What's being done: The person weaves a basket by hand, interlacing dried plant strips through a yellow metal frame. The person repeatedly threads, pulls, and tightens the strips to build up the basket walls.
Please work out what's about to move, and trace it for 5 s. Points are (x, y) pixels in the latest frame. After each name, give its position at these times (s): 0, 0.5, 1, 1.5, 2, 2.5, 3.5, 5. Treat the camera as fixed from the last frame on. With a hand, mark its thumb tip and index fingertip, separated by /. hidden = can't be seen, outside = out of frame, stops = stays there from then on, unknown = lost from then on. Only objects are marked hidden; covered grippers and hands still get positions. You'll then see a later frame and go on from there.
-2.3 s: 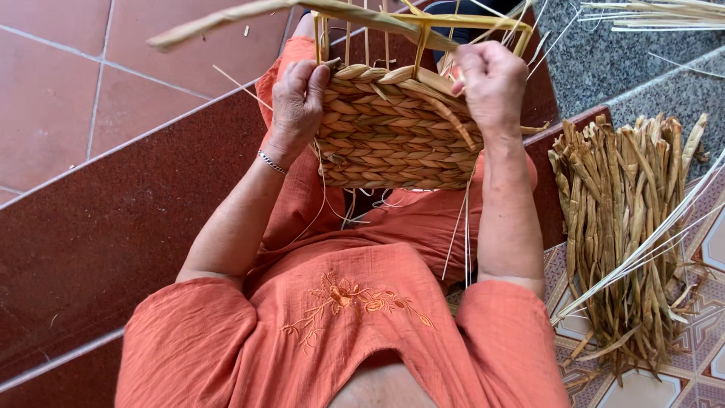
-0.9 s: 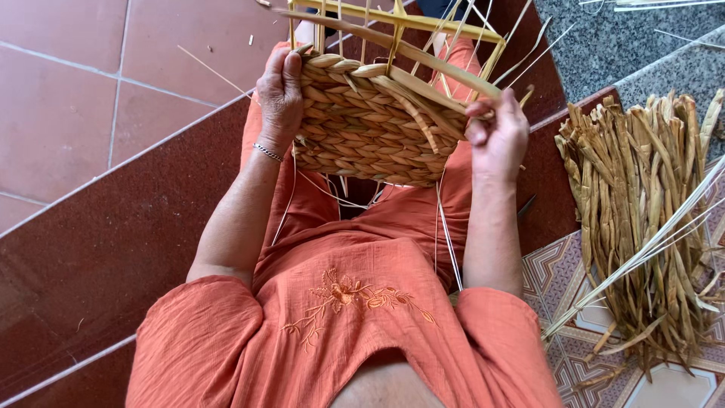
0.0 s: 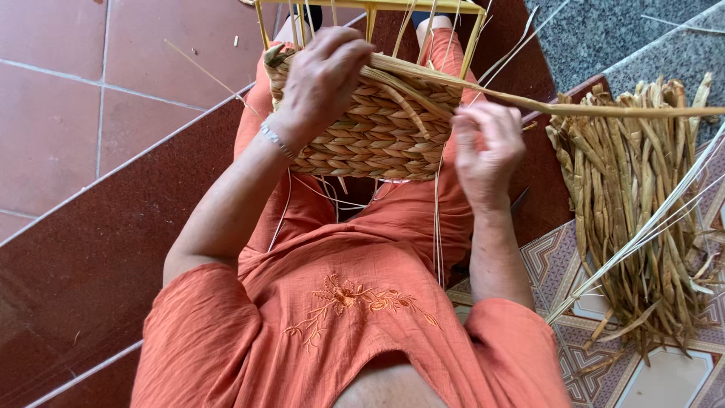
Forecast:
woven basket on yellow metal frame: (368, 100) (363, 103) (360, 109) (365, 106) (364, 105) (370, 108) (365, 104) (352, 106)
long brown dried plant strip: (538, 105) (542, 127) (526, 117) (491, 81) (436, 96) (599, 64) (470, 108) (449, 118)
left hand: (358, 60)/(363, 48) (372, 71)/(386, 61) (400, 84)/(395, 73) (380, 86)/(375, 81) (392, 67)/(396, 25) (405, 114)/(412, 83) (419, 67)/(413, 24) (414, 98)/(411, 95)
right hand: (453, 117)/(462, 111) (422, 74)/(430, 74) (434, 79)/(443, 84) (408, 81)/(426, 79) (433, 129)/(457, 110) (451, 62)/(458, 63) (444, 106)/(467, 94) (423, 80)/(458, 71)

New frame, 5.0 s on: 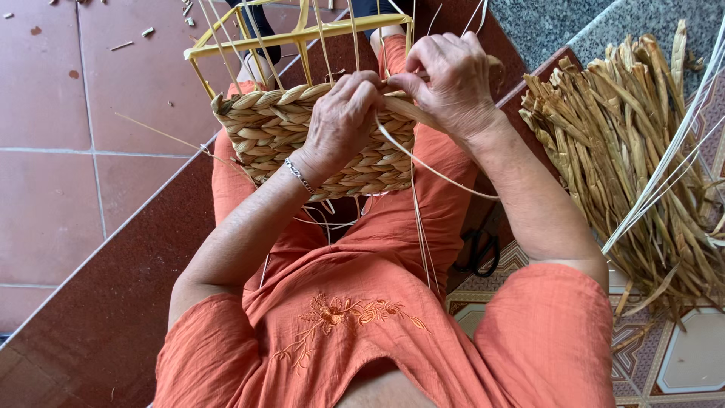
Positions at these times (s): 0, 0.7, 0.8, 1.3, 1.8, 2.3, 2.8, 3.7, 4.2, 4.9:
woven basket on yellow metal frame: (317, 119) (297, 110) (294, 106) (292, 108) (312, 99) (312, 99) (314, 104) (320, 105) (318, 109) (313, 106)
long brown dried plant strip: (413, 113) (465, 118) (467, 120) (469, 120) (554, 117) (536, 104) (525, 95) (512, 104) (516, 101) (517, 120)
long pale dried plant strip: hidden hidden hidden (595, 134) (179, 119) (222, 168) (422, 105) (405, 18) (409, 22) (398, 8)
left hand: (377, 100)/(372, 98) (361, 57)/(357, 34) (348, 52)/(344, 23) (344, 66)/(343, 54) (370, 85)/(364, 83) (388, 72)/(378, 73) (388, 54)/(379, 48) (400, 56)/(394, 45) (398, 71)/(401, 51) (392, 91)/(403, 45)
right hand: (382, 82)/(414, 67) (490, 76)/(498, 82) (525, 74)/(528, 80) (555, 82)/(554, 86) (400, 74)/(416, 63) (385, 59)/(411, 70) (434, 118)/(437, 110) (434, 39)/(428, 49) (448, 49)/(454, 50) (432, 25)/(429, 19)

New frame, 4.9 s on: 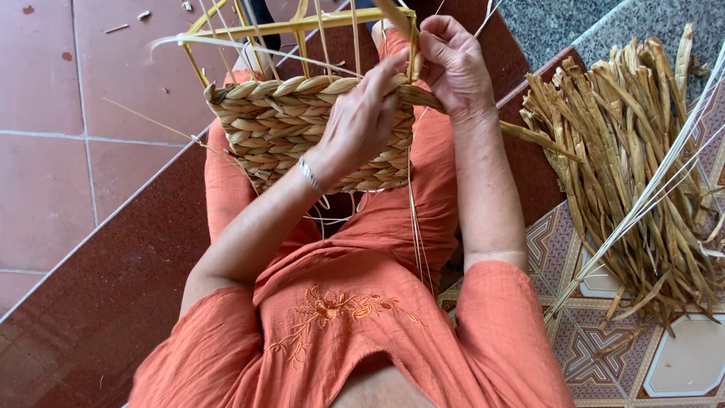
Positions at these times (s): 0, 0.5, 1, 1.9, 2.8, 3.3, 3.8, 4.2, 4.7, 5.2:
woven basket on yellow metal frame: (310, 113) (320, 117) (326, 115) (311, 110) (312, 110) (312, 120) (313, 115) (318, 116) (323, 109) (320, 119)
long brown dried plant strip: (507, 129) (495, 137) (495, 137) (521, 89) (482, 76) (481, 94) (403, 35) (391, 55) (384, 148) (258, 128)
long pale dried plant strip: (394, 16) (394, 24) (536, 44) (277, 137) (353, 187) (374, 183) (388, 180) (393, 183) (410, 192) (400, 193)
left hand: (389, 97)/(398, 53) (359, 170)/(367, 160) (376, 148)/(384, 125) (372, 90)/(380, 71) (388, 125)/(398, 96) (381, 90)/(387, 66) (399, 98)/(389, 43) (413, 66)/outside (390, 173)/(391, 139) (172, 144)/(173, 157)
right hand: (428, 32)/(425, 26) (467, 28)/(448, 50) (581, 31)/(574, 26) (428, 73)/(422, 86) (421, 59)/(422, 50) (415, 56)/(400, 62) (416, 59)/(410, 52) (422, 56)/(406, 50) (425, 59)/(423, 57) (420, 106)/(417, 75)

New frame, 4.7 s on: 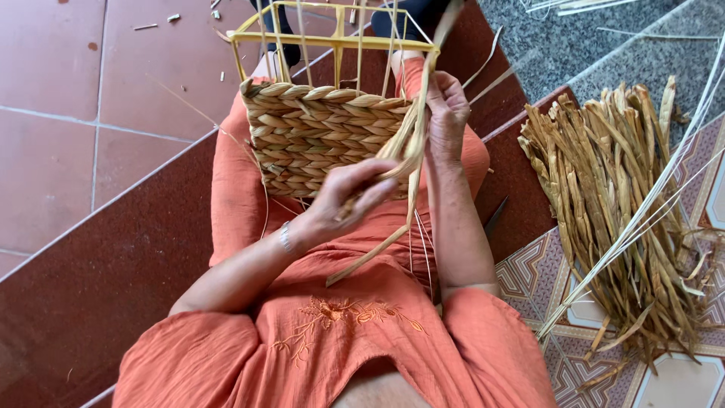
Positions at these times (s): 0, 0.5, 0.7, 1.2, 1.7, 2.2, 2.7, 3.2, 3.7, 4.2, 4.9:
woven basket on yellow metal frame: (331, 119) (328, 129) (326, 131) (329, 129) (320, 130) (321, 127) (326, 129) (323, 129) (329, 129) (330, 129) (324, 136)
long brown dried plant strip: (391, 159) (269, 134) (273, 133) (293, 132) (282, 156) (285, 164) (274, 162) (269, 147) (278, 60) (277, 110) (232, 106)
long pale dried plant strip: (410, 204) (401, 205) (400, 206) (545, 56) (352, 188) (265, 102) (288, 120) (276, 123) (285, 131) (320, 154) (352, 133)
left hand: (393, 184)/(396, 151) (183, 143)/(182, 156) (244, 166)/(263, 162) (376, 119)/(387, 100) (389, 114)/(380, 103) (385, 132)/(388, 118) (346, 117)/(345, 100) (342, 112)/(338, 100) (377, 79)/(371, 79) (344, 117)/(356, 118) (355, 120)/(337, 56)
right hand: (431, 78)/(429, 77) (424, 122)/(424, 93) (413, 124)/(415, 109) (439, 83)/(432, 87) (401, 84)/(400, 70) (387, 88)/(392, 84) (395, 79)/(403, 58) (391, 123)/(385, 97) (390, 90)/(385, 89) (380, 81)/(379, 80) (375, 97)/(382, 103)

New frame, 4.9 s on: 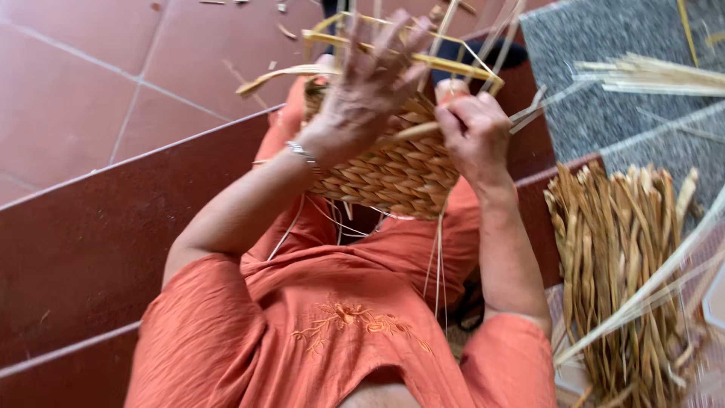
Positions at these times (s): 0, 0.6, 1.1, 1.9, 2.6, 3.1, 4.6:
woven basket on yellow metal frame: (385, 130) (394, 156) (397, 160) (397, 147) (389, 124) (397, 124) (407, 122)
long brown dried plant strip: (294, 71) (231, 168) (219, 159) (264, 188) (361, 122) (373, 121) (370, 109)
long pale dried plant strip: (408, 134) (401, 148) (424, 113) (418, 89) (375, 66) (391, 97) (333, 54)
left hand: (418, 123)/(421, 55) (357, 129)/(356, 101) (378, 111)/(374, 101) (429, 134)/(433, 128) (321, 51)/(300, 6) (365, 102)/(358, 94) (402, 78)/(417, 76)
right hand: (443, 105)/(448, 113) (447, 111)/(472, 100) (436, 132)/(437, 118) (442, 105)/(441, 94) (436, 88)/(437, 93) (434, 80)/(438, 86) (405, 79)/(427, 100)

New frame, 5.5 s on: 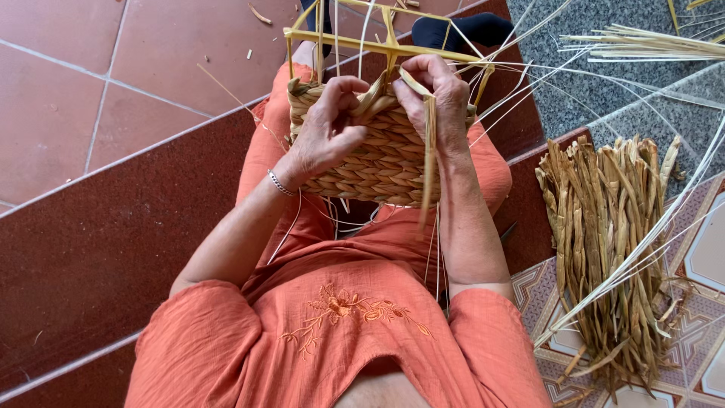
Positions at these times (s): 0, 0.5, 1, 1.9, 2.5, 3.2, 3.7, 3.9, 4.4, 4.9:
woven basket on yellow metal frame: (376, 125) (377, 126) (383, 128) (388, 130) (374, 133) (387, 135) (394, 135) stops
long brown dried plant strip: (365, 104) (355, 130) (355, 130) (355, 130) (314, 68) (348, 125) (265, 126) (228, 92) (255, 50) (258, 70)
long pale dried plant strip: (431, 125) (424, 66) (379, 71) (272, 82) (266, 105) (312, 83) (320, 86) (340, 91) (314, 97) (348, 145)
left hand: (361, 126)/(363, 91) (333, 88)/(344, 91) (301, 68)/(312, 72) (225, 61)/(243, 64) (333, 88)/(333, 80) (362, 124)/(353, 103) (338, 101)/(334, 102) (335, 93)/(333, 84) (348, 90)/(350, 85) (318, 97)/(340, 101)
right hand: (398, 77)/(407, 69) (470, 90)/(478, 88) (477, 100)/(463, 115) (478, 104)/(512, 94) (378, 96)/(375, 87) (377, 94)/(370, 95) (379, 87)/(363, 78) (369, 94)/(355, 80) (365, 87)/(361, 87) (364, 81)/(364, 73)

